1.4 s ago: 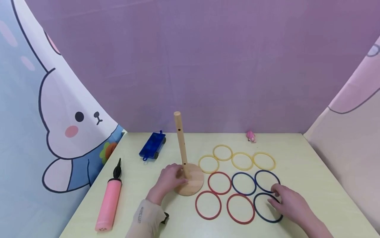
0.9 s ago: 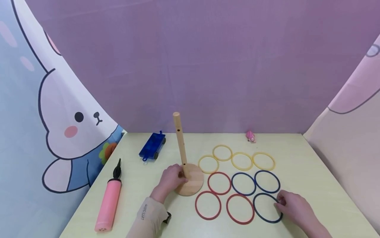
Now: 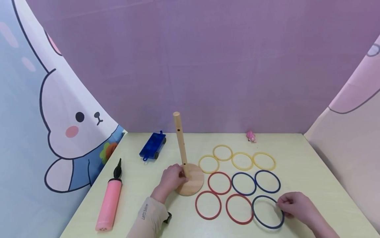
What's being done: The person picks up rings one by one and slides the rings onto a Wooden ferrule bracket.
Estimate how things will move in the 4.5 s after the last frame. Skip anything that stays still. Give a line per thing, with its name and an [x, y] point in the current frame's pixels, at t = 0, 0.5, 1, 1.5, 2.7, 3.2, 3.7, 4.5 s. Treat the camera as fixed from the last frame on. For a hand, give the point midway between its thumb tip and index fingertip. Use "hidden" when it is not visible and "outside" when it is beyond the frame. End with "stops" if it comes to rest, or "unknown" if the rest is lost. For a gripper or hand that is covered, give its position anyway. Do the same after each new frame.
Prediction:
blue plastic ring: [268, 212] [246, 209] [225, 199] [209, 187] [186, 142] [182, 124] [187, 140] [191, 161]
right hand: [277, 207] [254, 200] [232, 190] [218, 178] [200, 135] [196, 119] [199, 135] [202, 157]

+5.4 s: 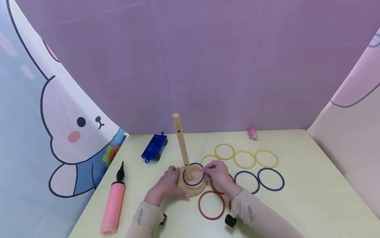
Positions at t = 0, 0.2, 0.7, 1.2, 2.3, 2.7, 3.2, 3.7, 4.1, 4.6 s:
red plastic ring: [222, 182] [222, 182] [222, 182] [222, 182] [216, 181] [208, 177] [195, 169] [184, 146] [178, 126] [184, 146]
right hand: [203, 170] [201, 172] [208, 173] [227, 174] [223, 173] [216, 169] [205, 160] [196, 137] [192, 120] [195, 140]

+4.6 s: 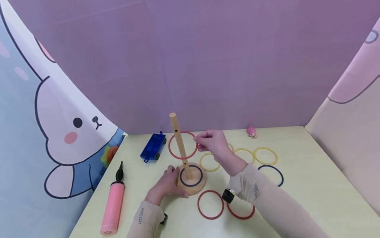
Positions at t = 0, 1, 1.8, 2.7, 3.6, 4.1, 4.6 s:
red plastic ring: [183, 145] [192, 176] stops
yellow plastic ring: [210, 162] [210, 162] [213, 165] [206, 175] [185, 157] [176, 127] [186, 143]
right hand: [193, 139] [210, 161] [222, 163] [213, 168] [195, 148] [190, 121] [197, 138]

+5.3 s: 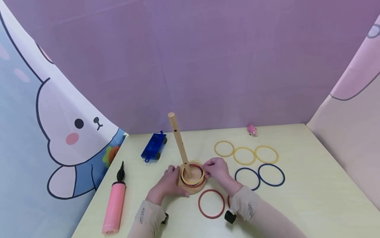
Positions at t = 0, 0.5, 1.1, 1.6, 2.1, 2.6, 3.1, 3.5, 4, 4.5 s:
red plastic ring: [242, 203] [242, 203] [242, 203] [241, 203] [239, 203] [225, 192] [206, 186] [194, 170] [180, 143] [179, 125]
right hand: [201, 168] [209, 171] [238, 186] [251, 198] [248, 197] [232, 185] [213, 177] [202, 161] [192, 133] [191, 120]

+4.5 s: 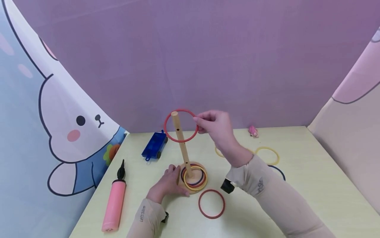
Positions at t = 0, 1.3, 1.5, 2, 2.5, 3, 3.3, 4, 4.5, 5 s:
red plastic ring: [181, 125] [197, 176] stops
yellow plastic ring: [225, 149] [225, 149] [225, 149] [226, 149] [226, 153] [223, 159] [220, 165] [203, 177] [191, 165] [181, 127]
right hand: [193, 120] [223, 154] [232, 148] [234, 149] [235, 153] [232, 157] [227, 160] [210, 167] [199, 154] [195, 119]

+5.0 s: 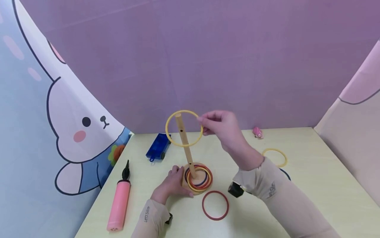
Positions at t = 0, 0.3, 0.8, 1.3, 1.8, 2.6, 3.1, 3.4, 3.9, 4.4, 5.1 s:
yellow plastic ring: [184, 128] [186, 128] [198, 171] stops
blue plastic ring: [277, 179] [277, 179] [277, 179] [277, 179] [277, 179] [275, 177] [279, 185] [269, 182] [243, 180] [224, 177] [196, 159]
right hand: [198, 120] [198, 121] [205, 164] [223, 172] [256, 176] [287, 184] [292, 185] [280, 182] [253, 175] [234, 171] [208, 151]

